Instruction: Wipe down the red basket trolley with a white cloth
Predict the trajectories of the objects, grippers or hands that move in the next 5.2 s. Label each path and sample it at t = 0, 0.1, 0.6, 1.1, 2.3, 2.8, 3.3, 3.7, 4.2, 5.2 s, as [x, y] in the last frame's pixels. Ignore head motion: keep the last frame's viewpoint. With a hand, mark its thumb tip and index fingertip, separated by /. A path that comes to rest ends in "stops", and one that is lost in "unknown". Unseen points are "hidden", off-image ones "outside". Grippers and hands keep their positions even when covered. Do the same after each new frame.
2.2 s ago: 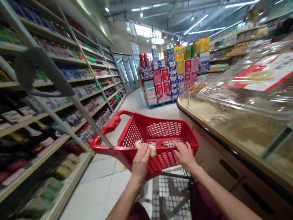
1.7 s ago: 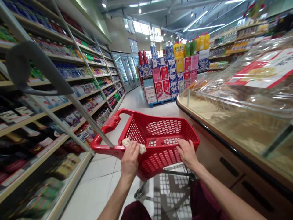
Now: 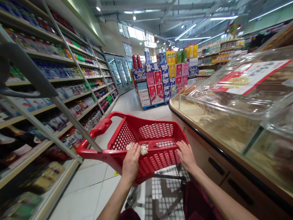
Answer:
white cloth: [138, 149] [147, 148] [129, 149] [154, 149] [111, 153] [86, 133] [109, 153] [122, 160] [150, 161] [158, 166]
left hand: [135, 155]/[141, 146] [147, 156]/[152, 148] [126, 156]/[133, 147] [152, 156]/[157, 150] [110, 167]/[120, 159] [82, 150]/[93, 140] [109, 163]/[118, 155] [124, 177]/[130, 167] [137, 157]/[133, 148] [154, 167]/[154, 161]
right hand: [178, 149]/[175, 144] [178, 150]/[175, 144] [178, 150]/[175, 143] [178, 151]/[175, 144] [179, 149]/[176, 143] [179, 150]/[176, 144] [179, 150]/[177, 144] [178, 149]/[176, 144] [152, 157]/[150, 154] [158, 154]/[157, 150]

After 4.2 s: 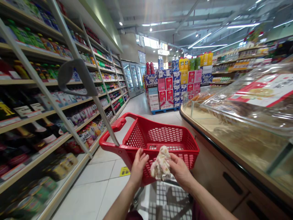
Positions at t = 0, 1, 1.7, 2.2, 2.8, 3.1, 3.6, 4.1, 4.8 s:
white cloth: [162, 164] [170, 170] [163, 173] [172, 186] [189, 168] [183, 151] [172, 156] [164, 172] [164, 170]
left hand: [149, 159]/[145, 150] [165, 171]/[165, 165] [166, 168]/[165, 165] unknown
right hand: [165, 160]/[162, 157] [170, 158]/[169, 154] [167, 183]/[162, 165] [177, 191]/[165, 181] [194, 167]/[187, 161] [186, 158]/[181, 151] [173, 151]/[169, 144] [166, 181]/[161, 165] [166, 172]/[160, 171]

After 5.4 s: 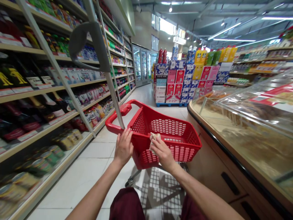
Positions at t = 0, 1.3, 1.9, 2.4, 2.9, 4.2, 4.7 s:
white cloth: [154, 140] [145, 135] [164, 152] [177, 157] [190, 156] [190, 145] [187, 145]
left hand: [130, 143]/[133, 132] [123, 154]/[126, 142] [144, 148]/[148, 136] [149, 148]/[152, 136] [149, 148]/[152, 136] [149, 151]/[151, 138] [148, 151]/[151, 139]
right hand: [156, 154]/[151, 151] [144, 148]/[141, 146] [164, 158]/[161, 156] [178, 160]/[173, 158] [194, 162]/[188, 157] [195, 150]/[188, 143] [193, 153]/[185, 142]

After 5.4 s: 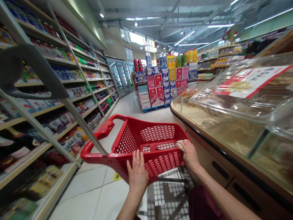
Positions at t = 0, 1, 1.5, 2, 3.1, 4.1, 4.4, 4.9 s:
white cloth: [180, 145] [173, 148] [185, 145] [180, 145] [150, 149] [147, 153] [146, 154] [162, 151]
left hand: [142, 168]/[141, 153] [146, 169]/[146, 154] [149, 166]/[147, 151] [121, 189]/[126, 172] [116, 152]/[112, 151] [120, 130]/[120, 123] [134, 151]/[133, 153] [137, 152]/[138, 151]
right hand: [184, 151]/[176, 143] [179, 152]/[173, 143] [187, 148]/[178, 142] [184, 149]/[176, 143] [155, 153]/[149, 144] unknown

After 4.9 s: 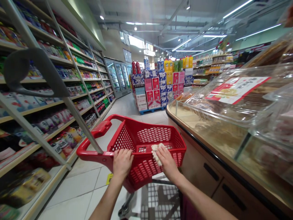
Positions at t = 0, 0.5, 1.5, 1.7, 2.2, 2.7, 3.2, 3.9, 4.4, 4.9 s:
white cloth: [157, 153] [160, 151] [177, 148] [162, 152] [162, 151] [161, 152] [164, 151] [173, 148] [167, 150] [157, 153]
left hand: [132, 154]/[133, 153] [134, 154]/[134, 153] [134, 157]/[137, 152] [134, 157]/[137, 152] [136, 162]/[137, 150] [136, 162]/[137, 150] [135, 163]/[137, 150] [136, 162]/[137, 150] [137, 163]/[138, 149] [138, 164]/[138, 151]
right hand: [168, 157]/[160, 150] [170, 156]/[162, 148] [180, 154]/[172, 145] [174, 157]/[165, 147] [173, 156]/[164, 147] [172, 157]/[164, 148] [173, 156]/[165, 148] [179, 154]/[172, 145] [174, 154]/[167, 146] [167, 156]/[159, 149]

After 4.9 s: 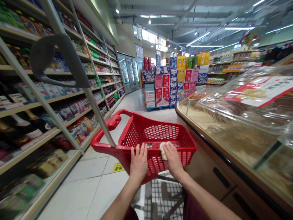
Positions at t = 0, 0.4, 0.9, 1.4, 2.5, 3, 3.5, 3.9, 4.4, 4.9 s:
white cloth: [164, 150] [167, 150] [166, 149] [168, 146] [131, 180] [101, 119] [100, 108] [103, 126] [133, 149] [141, 143]
red basket trolley: [152, 145] [151, 145] [151, 145] [151, 144] [150, 144] [151, 146] [148, 144] [149, 145] [148, 145] [146, 143]
left hand: [145, 158]/[146, 145] [145, 158]/[146, 146] [137, 157]/[138, 144] [113, 154]/[109, 140] [106, 159]/[111, 143] [105, 160]/[111, 143] [105, 161]/[112, 143] [105, 161]/[111, 144] [105, 154]/[109, 143] [117, 151]/[117, 145]
right hand: [174, 154]/[166, 146] [174, 154]/[168, 144] [172, 152]/[166, 143] [172, 151]/[166, 142] [131, 174]/[125, 171] [107, 130]/[95, 128] [107, 127]/[95, 123] [111, 138]/[101, 135] [138, 155]/[129, 151] [143, 148]/[136, 145]

